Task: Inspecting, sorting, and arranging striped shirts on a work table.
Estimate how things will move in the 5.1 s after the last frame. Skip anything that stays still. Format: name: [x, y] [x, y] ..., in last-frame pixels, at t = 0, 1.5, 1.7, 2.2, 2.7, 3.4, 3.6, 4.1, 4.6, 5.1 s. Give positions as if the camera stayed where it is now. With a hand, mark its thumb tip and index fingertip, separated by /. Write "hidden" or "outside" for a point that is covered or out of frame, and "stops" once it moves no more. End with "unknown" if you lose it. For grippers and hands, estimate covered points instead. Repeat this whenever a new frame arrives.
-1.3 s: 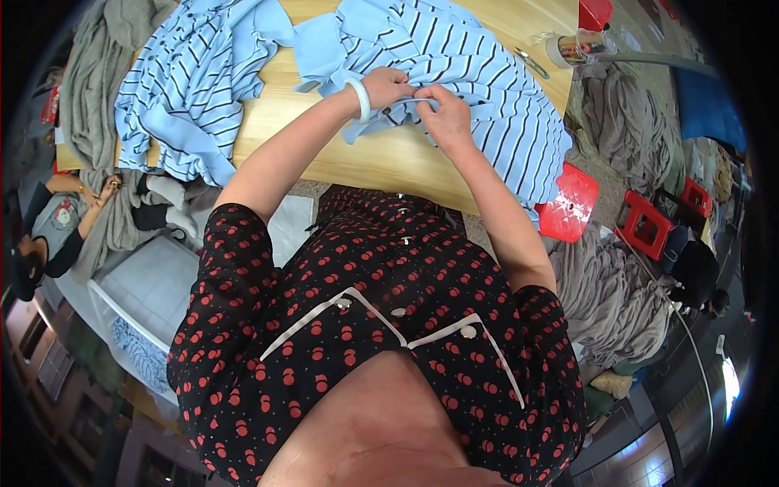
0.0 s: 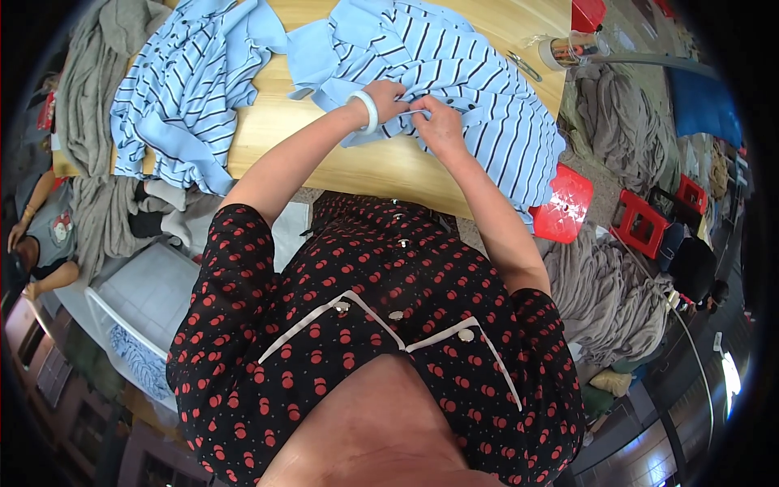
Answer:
left hand: [409, 105]/[394, 101] [407, 108]/[401, 106] [406, 109]/[403, 104] [402, 104]/[404, 98] [390, 109]/[390, 106] [415, 113]/[410, 105] [427, 106]/[419, 104] [430, 112]/[419, 111] [429, 99]/[419, 101] [422, 111]/[418, 107]
right hand: [417, 115]/[415, 108] [420, 109]/[419, 103] [420, 107]/[418, 103] [422, 108]/[418, 101] [426, 120]/[427, 114] [430, 125]/[432, 124] [434, 119]/[433, 115] [439, 119]/[437, 115] [439, 109]/[441, 108] [437, 117]/[436, 116]

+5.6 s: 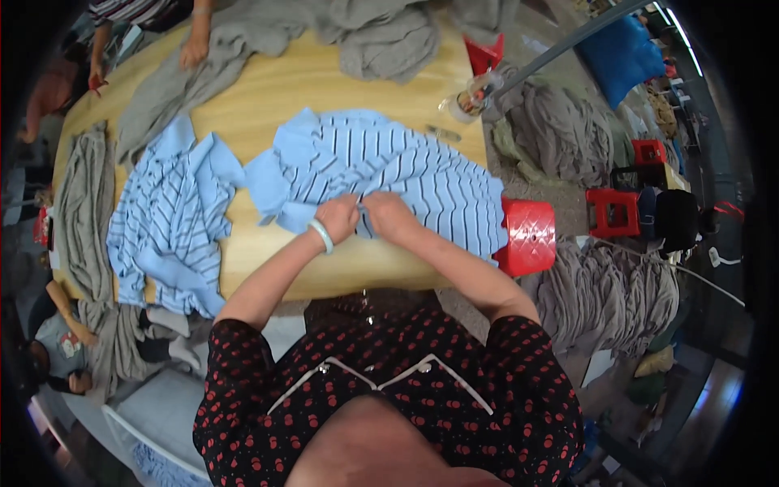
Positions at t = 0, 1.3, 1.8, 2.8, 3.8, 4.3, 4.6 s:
light blue striped shirt: [408, 195] [400, 209] [394, 198] [408, 203] [420, 208] [416, 201] [414, 200]
left hand: [354, 209]/[353, 207] [358, 211]/[356, 213] [376, 211]/[372, 203] [382, 191]/[377, 197] [376, 206]/[372, 214] [383, 214]/[372, 218] [378, 212]/[372, 213]
right hand: [373, 209]/[371, 208] [387, 212]/[386, 209] [386, 211]/[389, 212] [401, 195]/[391, 194] [391, 212]/[387, 209] stops

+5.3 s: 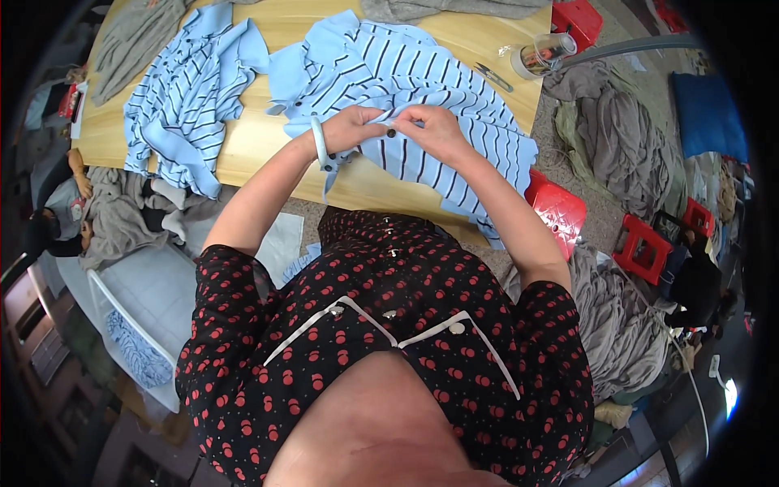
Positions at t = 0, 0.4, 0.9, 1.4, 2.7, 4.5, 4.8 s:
light blue striped shirt: [420, 136] [423, 142] [425, 136] [425, 141] [431, 129] [300, 336] [277, 416]
left hand: [386, 133]/[387, 134] [392, 128]/[387, 131] [409, 133]/[417, 128] [417, 137]/[415, 132] [409, 134]/[404, 133] [247, 355]/[235, 351] [305, 470]/[302, 472]
right hand: [401, 129]/[401, 125] [419, 140]/[415, 137] [429, 133]/[425, 132] [427, 140]/[425, 138] [422, 135]/[414, 130] [400, 120]/[399, 117] [337, 147]/[339, 142]

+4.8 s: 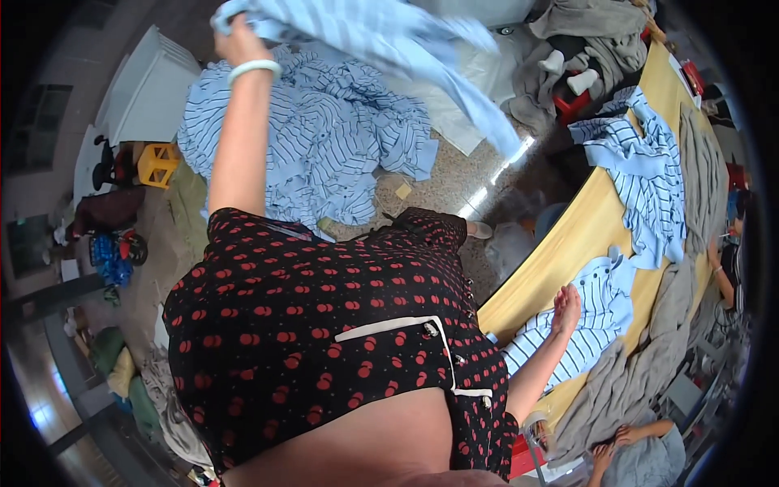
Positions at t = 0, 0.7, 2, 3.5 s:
light blue striped shirt: [582, 319] [582, 319] [587, 342] [551, 325]
left hand: [250, 19]/[246, 14] [549, 206]/[548, 201] [620, 306]/[619, 307] [563, 259]/[563, 263]
right hand: [573, 287]/[570, 287] [554, 335]/[552, 335] [547, 367]/[552, 372] [544, 280]/[546, 281]

